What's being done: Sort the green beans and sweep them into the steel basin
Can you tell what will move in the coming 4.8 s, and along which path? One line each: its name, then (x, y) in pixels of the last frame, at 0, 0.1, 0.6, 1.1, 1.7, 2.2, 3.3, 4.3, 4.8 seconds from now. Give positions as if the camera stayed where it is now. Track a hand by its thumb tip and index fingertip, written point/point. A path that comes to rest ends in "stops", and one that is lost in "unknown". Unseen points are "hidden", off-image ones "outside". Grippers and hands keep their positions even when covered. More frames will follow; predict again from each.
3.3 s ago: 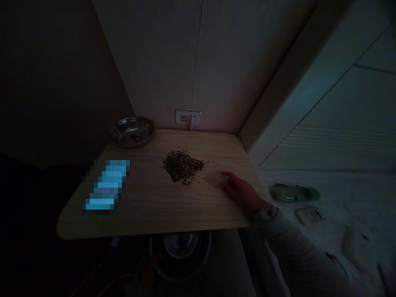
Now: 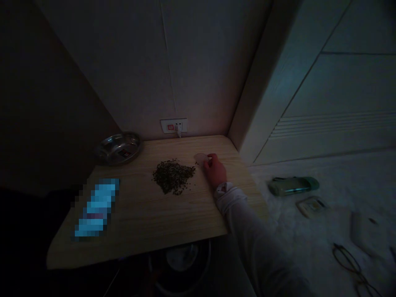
translucent plastic scoop: (201, 159) (199, 159) (194, 156) (173, 162) (177, 165) (179, 164) (184, 162) (188, 159) (189, 159)
right hand: (205, 162)/(207, 157) (203, 162)/(204, 158) (198, 162)/(199, 156) (178, 167)/(178, 161) (178, 167)/(178, 162) (181, 167)/(182, 161) (185, 164)/(187, 160) (191, 162)/(192, 157) (192, 162)/(193, 158)

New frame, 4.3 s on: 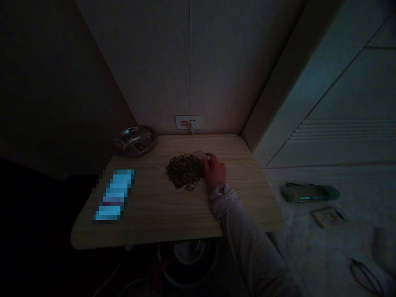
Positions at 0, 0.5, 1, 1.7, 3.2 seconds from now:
right hand: (203, 159)/(204, 154) (205, 159)/(206, 155) (206, 159)/(206, 155) (207, 159)/(209, 154) (211, 158)/(213, 154)

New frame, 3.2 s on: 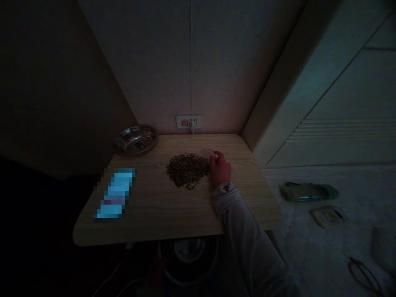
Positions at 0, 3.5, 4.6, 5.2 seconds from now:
translucent plastic scoop: (207, 154) (213, 192) (206, 203) (196, 217)
right hand: (212, 157)/(214, 153) (224, 189)/(220, 187) (217, 202)/(214, 198) (207, 212)/(202, 209)

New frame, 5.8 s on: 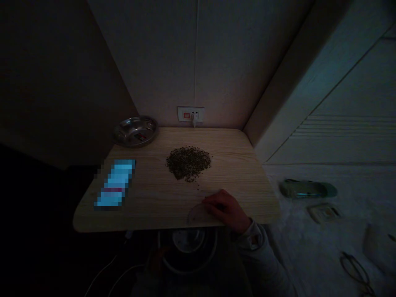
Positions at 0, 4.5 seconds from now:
translucent plastic scoop: (197, 213) (205, 189)
left hand: (161, 239)/(160, 234) (172, 238)/(172, 235)
right hand: (206, 207)/(202, 205) (217, 190)/(215, 186)

